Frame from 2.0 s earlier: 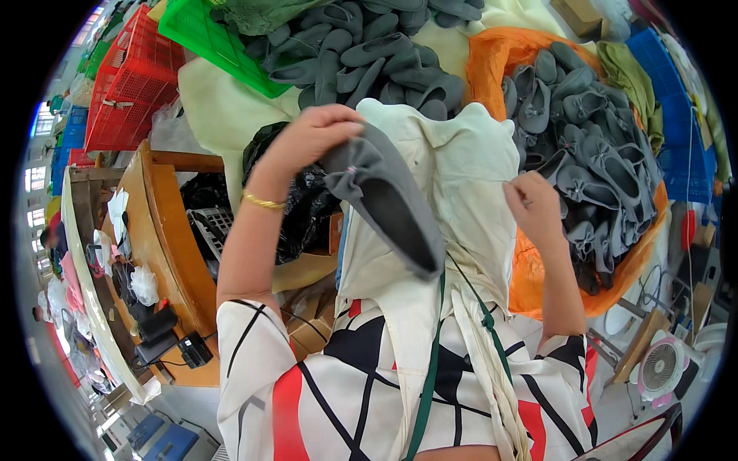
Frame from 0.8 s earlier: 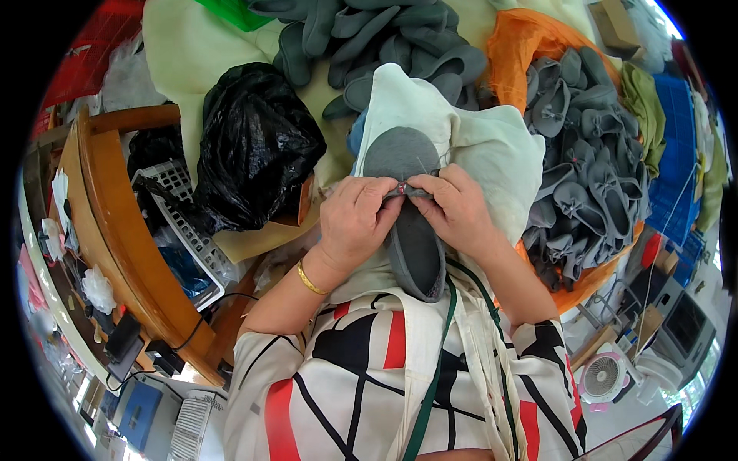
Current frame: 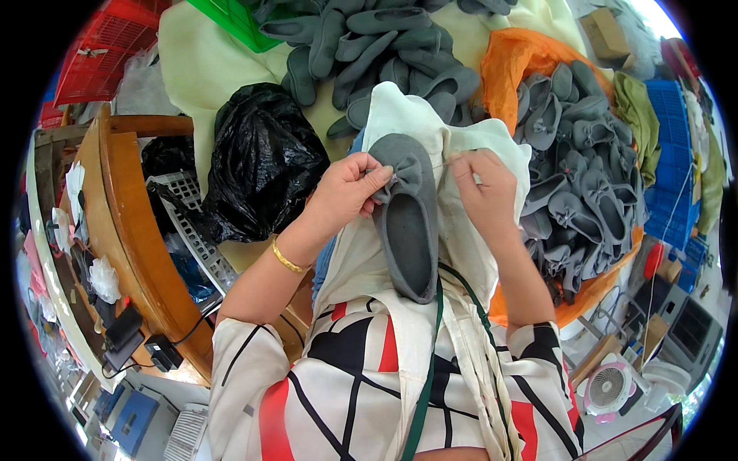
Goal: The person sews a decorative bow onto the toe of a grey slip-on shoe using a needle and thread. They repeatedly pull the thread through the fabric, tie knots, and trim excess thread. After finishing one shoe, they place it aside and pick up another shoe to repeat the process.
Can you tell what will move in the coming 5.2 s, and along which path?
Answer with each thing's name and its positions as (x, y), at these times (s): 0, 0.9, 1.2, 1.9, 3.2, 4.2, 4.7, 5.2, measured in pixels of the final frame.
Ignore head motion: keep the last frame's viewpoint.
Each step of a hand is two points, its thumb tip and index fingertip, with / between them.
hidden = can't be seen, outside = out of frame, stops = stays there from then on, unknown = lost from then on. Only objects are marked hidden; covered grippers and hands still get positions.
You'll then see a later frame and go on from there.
grey slip-on shoe with bow: (406, 217) (411, 221) (412, 226) (410, 228) (406, 226) (404, 225) (412, 233) (407, 224)
sewing needle with thread: (452, 158) (475, 212) (547, 245) (411, 201) (404, 186) (409, 176) (400, 162) (541, 179)
left hand: (391, 170)/(385, 182) (394, 176)/(387, 170) (418, 194)/(392, 180) (397, 174)/(388, 178) (393, 171)/(389, 179) (392, 168)/(389, 179) (394, 171)/(391, 180) (397, 171)/(387, 181)
right hand: (456, 162)/(460, 170) (504, 213)/(491, 216) (553, 249)/(552, 239) (425, 208)/(419, 205) (412, 204)/(416, 196) (415, 189)/(419, 178) (411, 168)/(415, 168) (562, 181)/(557, 190)

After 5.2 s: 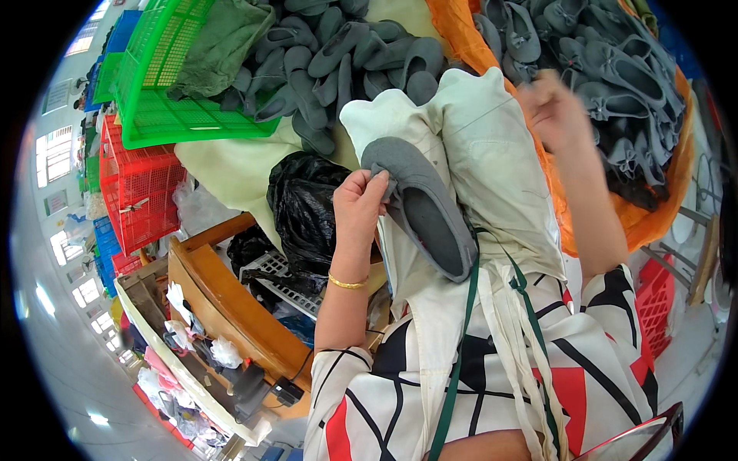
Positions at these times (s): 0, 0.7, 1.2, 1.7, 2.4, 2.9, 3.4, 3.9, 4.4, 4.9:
grey slip-on shoe with bow: (421, 209) (419, 208) (421, 208) (425, 217) (438, 200) (451, 262) (453, 262) (453, 251) (443, 255) (444, 251)
sewing needle with thread: (522, 90) (432, 136) (436, 135) (387, 123) hidden hidden (508, 206) (556, 223) (453, 203) (460, 193)
left hand: (384, 172)/(384, 184) (368, 186)/(373, 198) (395, 193)/(391, 170) (397, 189)/(384, 166) (420, 151)/(435, 129) (445, 210)/(461, 197) (449, 208)/(450, 205) (452, 209)/(450, 214) (453, 216)/(448, 220) (446, 205)/(445, 211)
right hand: (543, 77)/(546, 89) (436, 163)/(435, 157) (433, 149)/(444, 148) (388, 117)/(390, 146) (473, 135)/(475, 171) (485, 213)/(484, 239) (504, 226)/(510, 218) (562, 239)/(557, 234) (472, 204)/(470, 203) (470, 190)/(471, 191)

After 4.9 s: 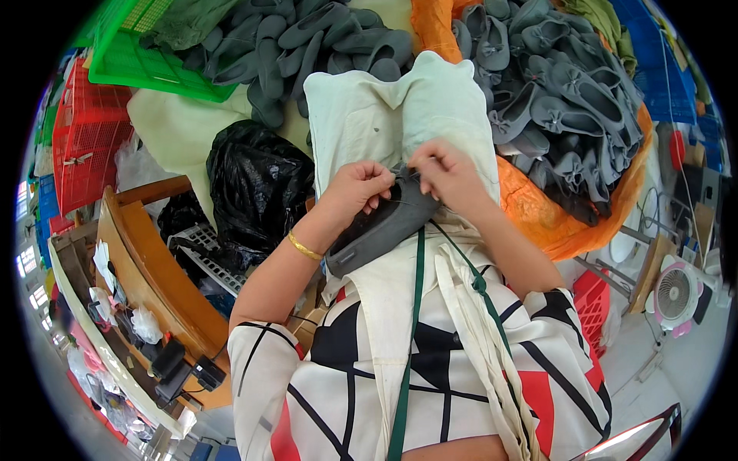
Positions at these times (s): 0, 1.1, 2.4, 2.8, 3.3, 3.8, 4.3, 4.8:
sewing needle with thread: (408, 165) (591, 181) (406, 174) (393, 177) (563, 128) (569, 140) (605, 108) (417, 162)
left hand: (392, 177)/(389, 183) (399, 178)/(393, 168) (397, 183)/(395, 189) (393, 177)/(395, 181) (399, 184)/(396, 182) (400, 176)/(396, 173) (401, 172)/(399, 171) (397, 163)/(395, 164)
right hand: (419, 162)/(420, 164) (599, 179)/(597, 185) (423, 179)/(421, 175) (405, 181)/(404, 177) (572, 129)/(567, 130) (579, 141)/(574, 143) (628, 119)/(626, 123) (431, 178)/(437, 171)

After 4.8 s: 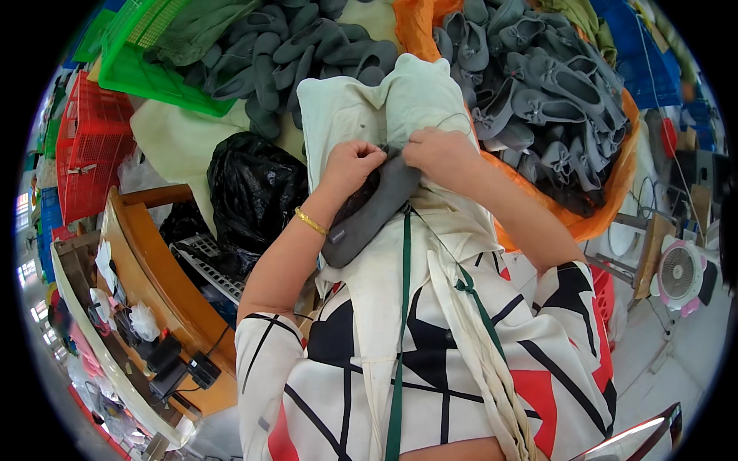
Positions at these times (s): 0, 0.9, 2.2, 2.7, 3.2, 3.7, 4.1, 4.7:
grey slip-on shoe with bow: (372, 209) (373, 206) (377, 206) (383, 205) (364, 168) (351, 167) (357, 158) (619, 109)
sewing needle with thread: (400, 150) (400, 160) (413, 158) (478, 140) (426, 142) (410, 142) hidden hidden
left hand: (383, 155)/(382, 157) (383, 152)/(382, 155) (388, 166)/(387, 166) (393, 195)/(381, 191) (372, 191)/(374, 187) (371, 184)/(373, 176) (369, 170)/(360, 180) (336, 129)/(336, 126)
right hand: (414, 163)/(419, 157) (411, 175)/(409, 165) (423, 173)/(426, 164) (485, 143)/(481, 143) (421, 158)/(426, 158) (400, 161)/(408, 160) (394, 173)/(406, 174) (612, 140)/(603, 134)

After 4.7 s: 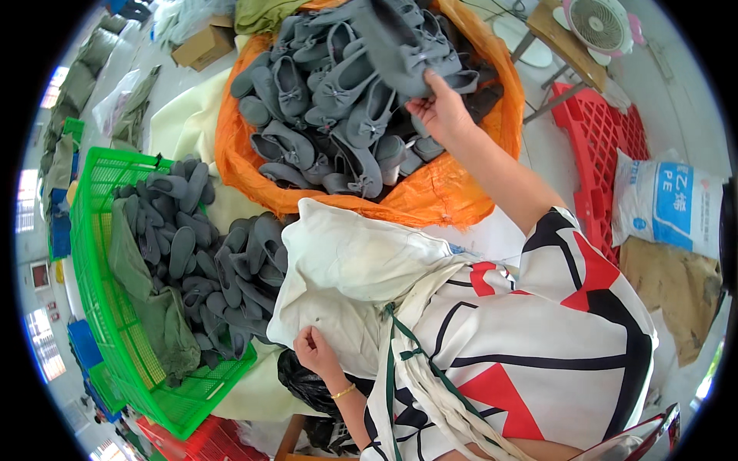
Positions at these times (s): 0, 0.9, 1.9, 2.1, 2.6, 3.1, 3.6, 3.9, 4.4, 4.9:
black plastic bag: (302, 383) (302, 383) (323, 399) (324, 392) (325, 391) (321, 403) (322, 398) (322, 398) (312, 392) (310, 396)
left hand: (314, 331)/(312, 329) (320, 329)/(318, 328) (352, 370)/(345, 377) (347, 383)/(336, 399) (359, 369)/(353, 369) (378, 363)/(371, 359) (367, 367)/(374, 361) (346, 374)/(347, 373) (329, 351)/(326, 354) (329, 366)/(326, 369)
right hand: (428, 72)/(418, 79) (391, 218)/(387, 212) (321, 246)/(325, 243) (321, 243)/(326, 240) (317, 246)/(321, 243) (324, 370)/(309, 358) (331, 366)/(328, 357) (326, 398)/(327, 392) (329, 409)/(329, 403) (310, 402)/(312, 399)

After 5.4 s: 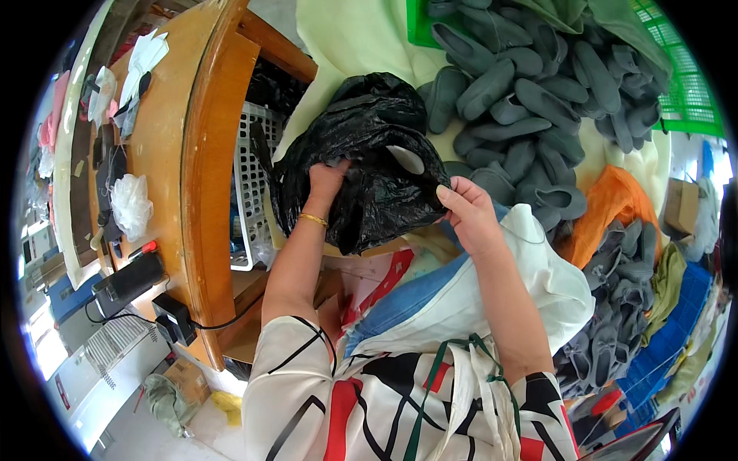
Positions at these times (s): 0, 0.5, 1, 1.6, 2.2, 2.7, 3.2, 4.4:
sewing needle with thread: hidden hidden (445, 208) (576, 333) (563, 400) (539, 359) hidden (550, 345)
black plastic bag: (360, 164) (351, 167) (368, 183) (397, 201) stops
bunch of grey fabric bows: hidden (313, 158) (334, 180) (390, 279) (510, 336) (506, 333) (510, 327) (530, 346)
left hand: (349, 162)/(339, 152) (328, 151)/(319, 143) (327, 166)/(329, 160) (377, 271)/(408, 239) (496, 349)/(516, 310) (481, 261)/(462, 253) (519, 322)/(519, 309) (516, 345)/(526, 336)
right hand: (440, 190)/(439, 195) (429, 199)/(429, 203) (442, 223)/(447, 214) (578, 340)/(574, 333) (560, 403)/(560, 398) (536, 364)/(536, 359) (500, 348)/(501, 344) (543, 352)/(544, 342)

